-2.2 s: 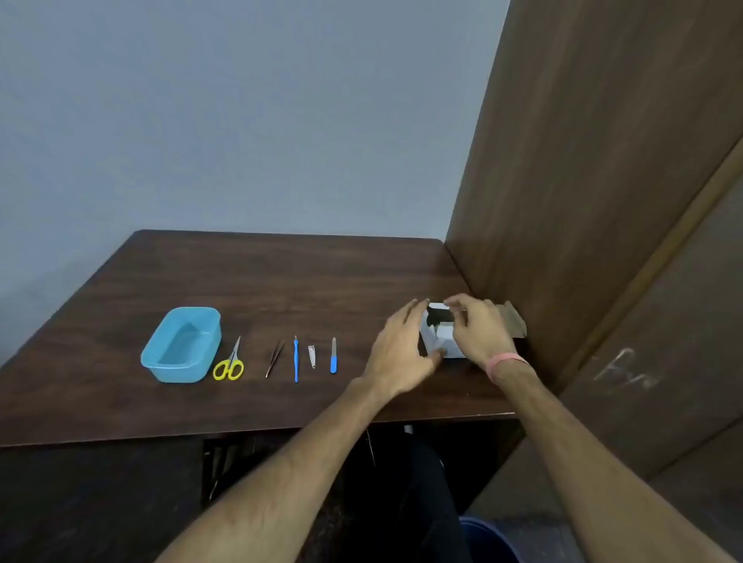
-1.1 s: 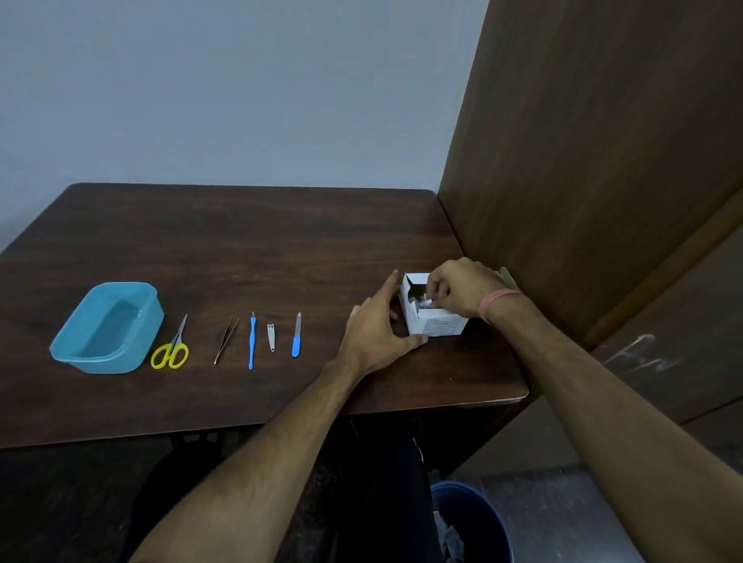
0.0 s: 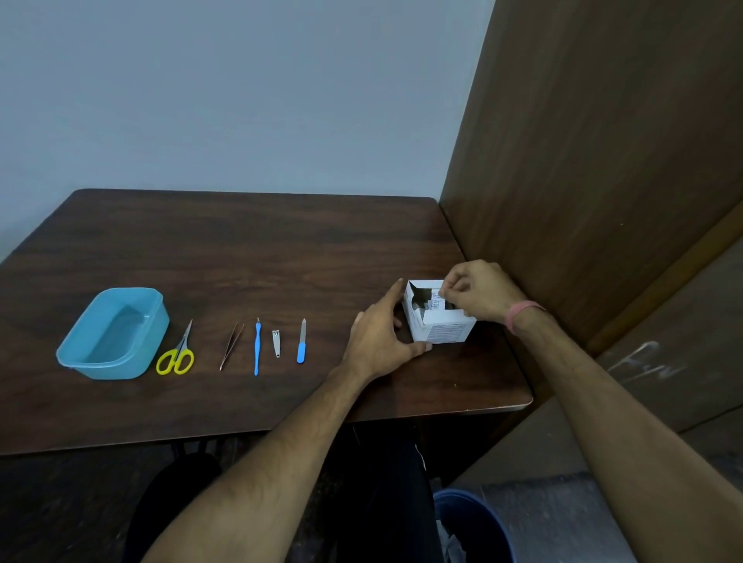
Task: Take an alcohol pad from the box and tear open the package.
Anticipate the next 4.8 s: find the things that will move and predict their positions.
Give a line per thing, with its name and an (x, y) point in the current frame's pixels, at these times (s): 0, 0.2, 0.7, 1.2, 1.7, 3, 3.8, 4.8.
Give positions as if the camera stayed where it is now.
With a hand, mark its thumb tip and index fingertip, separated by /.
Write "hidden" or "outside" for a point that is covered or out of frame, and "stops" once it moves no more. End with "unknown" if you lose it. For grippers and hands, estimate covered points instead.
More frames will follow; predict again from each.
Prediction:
white printed alcohol pad packet: (438, 300) (444, 289) (379, 320) (341, 345) (341, 352) (334, 355) (335, 354) (339, 359)
left hand: (431, 350)/(400, 279) (432, 352)/(401, 280) (398, 338)/(375, 311) (335, 348)/(346, 344) (331, 352)/(334, 351) (325, 354)/(326, 341) (325, 354)/(327, 341) (331, 357)/(331, 345)
right hand: (443, 293)/(444, 296) (451, 282)/(452, 286) (390, 313)/(391, 316) (344, 349)/(347, 343) (351, 356)/(350, 344) (351, 361)/(345, 354) stops

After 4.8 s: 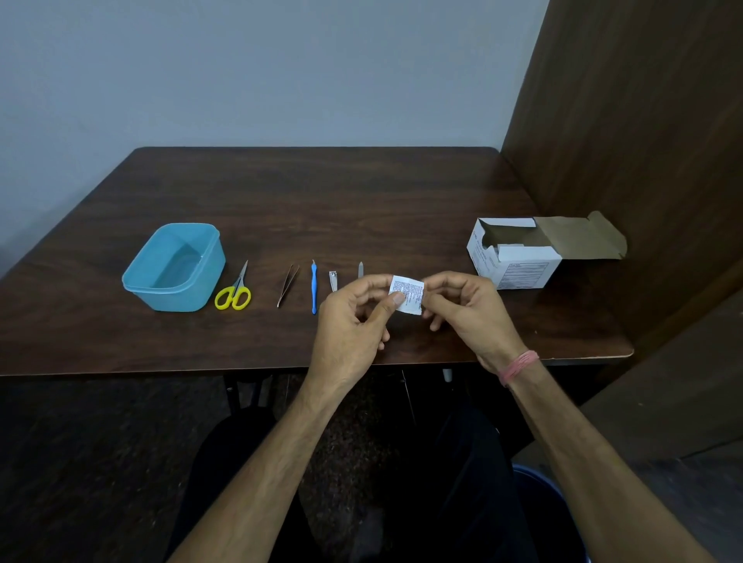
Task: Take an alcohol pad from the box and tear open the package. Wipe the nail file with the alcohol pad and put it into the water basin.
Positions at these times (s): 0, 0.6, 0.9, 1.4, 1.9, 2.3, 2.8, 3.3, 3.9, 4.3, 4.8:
white printed alcohol pad packet: (406, 295) (402, 294) (400, 289) (406, 290) (416, 265) (414, 246) (408, 251) stops
small white alcohol pad: hidden hidden hidden (425, 289) (445, 268) (440, 271) (435, 275) (426, 284) (420, 272) (385, 286) (381, 294)
blue-handled metal nail file: (361, 272) (361, 272) (361, 272) (361, 272) (362, 276) (363, 280) (364, 283) (390, 299) (388, 299) (377, 303) (373, 302)
left hand: (396, 294)/(395, 282) (390, 289)/(387, 284) (391, 293)/(388, 287) (398, 293)/(393, 288) (406, 266)/(394, 267) (398, 246)/(400, 246) (370, 266)/(352, 269) (378, 298)/(379, 298) (382, 306)/(381, 309) (376, 305)/(384, 303) (375, 304)/(381, 300)
right hand: (417, 297)/(415, 295) (415, 298)/(420, 295) (411, 298)/(407, 289) (417, 302)/(427, 294) (440, 273)/(450, 274) (433, 275)/(442, 275) (435, 275)/(428, 265) (426, 285)/(422, 278) (423, 275)/(420, 269) (401, 291)/(391, 281) (403, 298)/(388, 286)

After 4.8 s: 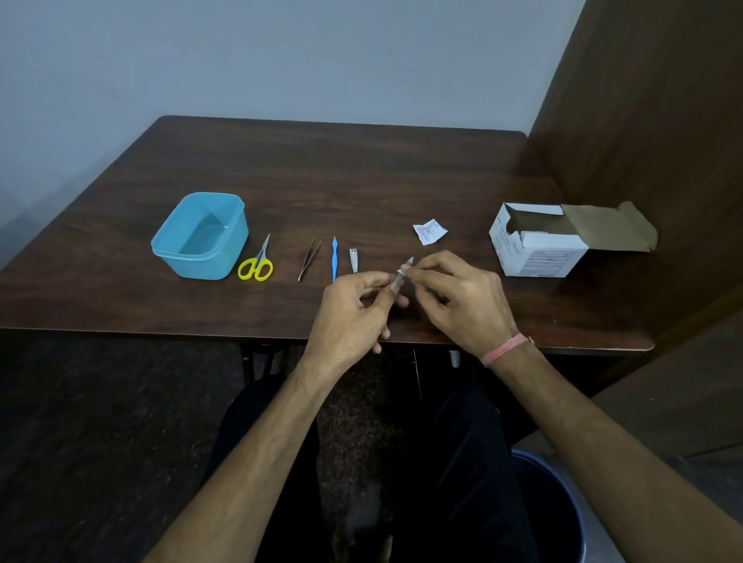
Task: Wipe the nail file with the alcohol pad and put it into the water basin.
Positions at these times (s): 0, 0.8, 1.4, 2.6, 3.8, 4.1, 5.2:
small white alcohol pad: (403, 273) (408, 268) (411, 268) stops
right hand: (424, 279)/(410, 265) (426, 274)/(417, 262) (426, 276)/(419, 267) (427, 275)/(418, 266) (429, 269)/(420, 264) stops

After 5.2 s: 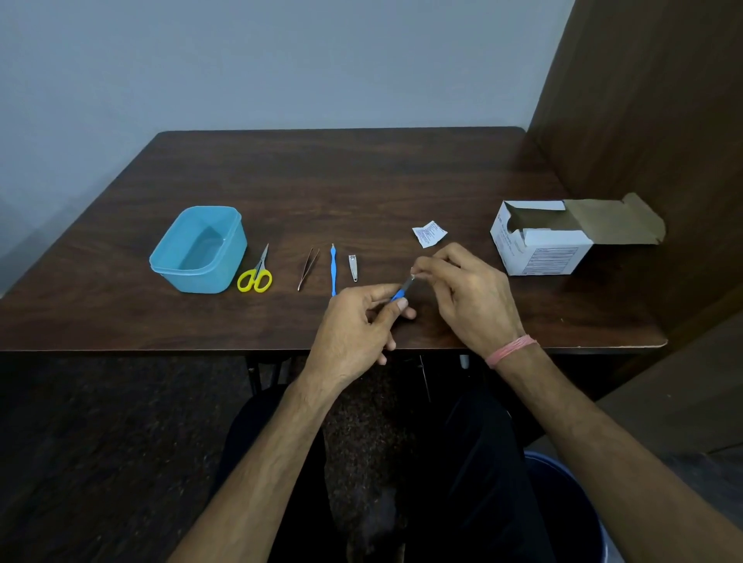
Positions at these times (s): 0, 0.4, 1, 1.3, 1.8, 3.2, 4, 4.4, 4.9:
small white alcohol pad: (414, 276) (413, 273) (416, 271) (401, 286) (402, 284) (417, 267) (411, 273) (417, 270) (409, 275)
left hand: (398, 299)/(409, 288) (397, 300)/(408, 287) (396, 299)/(407, 289) (395, 298)/(409, 287) (394, 297)/(409, 286) (406, 299)/(411, 277) (393, 289)/(402, 275) (384, 286)/(401, 274) (391, 292)/(408, 276)
right hand: (429, 269)/(417, 263) (433, 271)/(418, 265) (431, 266)/(422, 263) (423, 284)/(402, 277) (420, 283)/(405, 275) (432, 269)/(425, 263) (429, 272)/(417, 268) (432, 267)/(423, 264) (432, 274)/(415, 267)

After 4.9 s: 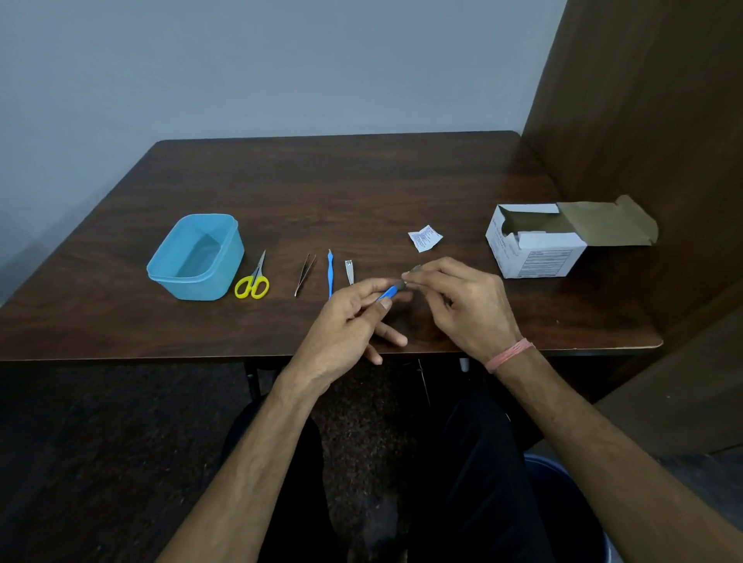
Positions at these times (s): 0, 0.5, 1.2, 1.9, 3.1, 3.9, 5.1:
small white alcohol pad: (405, 280) (406, 283) (404, 292) (401, 289) (411, 275) (416, 273) (418, 268)
right hand: (427, 278)/(410, 272) (425, 279)/(413, 276) (411, 294)/(413, 277) (411, 293)/(411, 272) (423, 272)/(417, 270) stops

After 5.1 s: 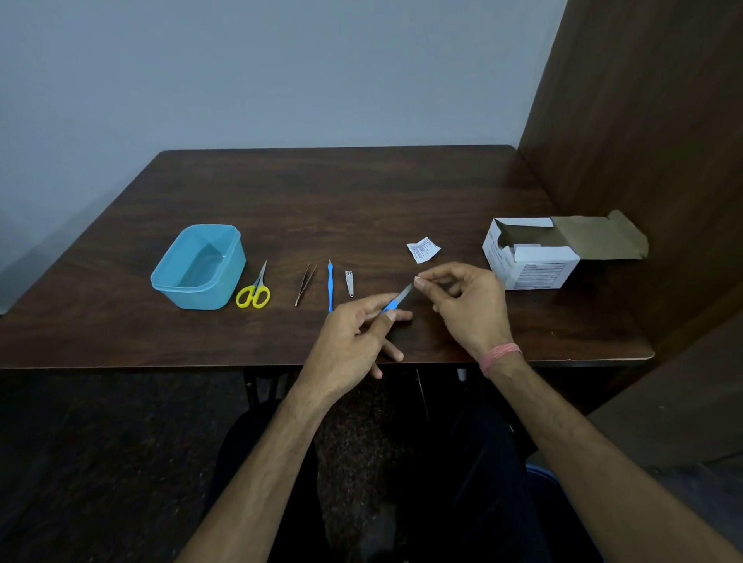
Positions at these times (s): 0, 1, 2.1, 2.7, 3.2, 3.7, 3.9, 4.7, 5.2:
small white alcohol pad: (417, 280) (402, 297) (399, 297) (428, 274) (404, 292) (404, 290) (401, 293) (400, 302) (398, 305)
left hand: (390, 310)/(402, 291) (389, 310)/(406, 293) (386, 309)/(404, 295) (385, 307)/(395, 293) (393, 311)/(401, 301) (396, 310)/(400, 297) (406, 322)/(400, 300) (397, 318)/(393, 293) (394, 317)/(391, 293)
right hand: (420, 281)/(422, 280) (410, 299)/(408, 298) (408, 299)/(404, 298) (432, 276)/(432, 276) (411, 296)/(409, 294) (411, 293)/(412, 288) (410, 295)/(407, 289) (404, 304)/(404, 301) (399, 308)/(402, 305)

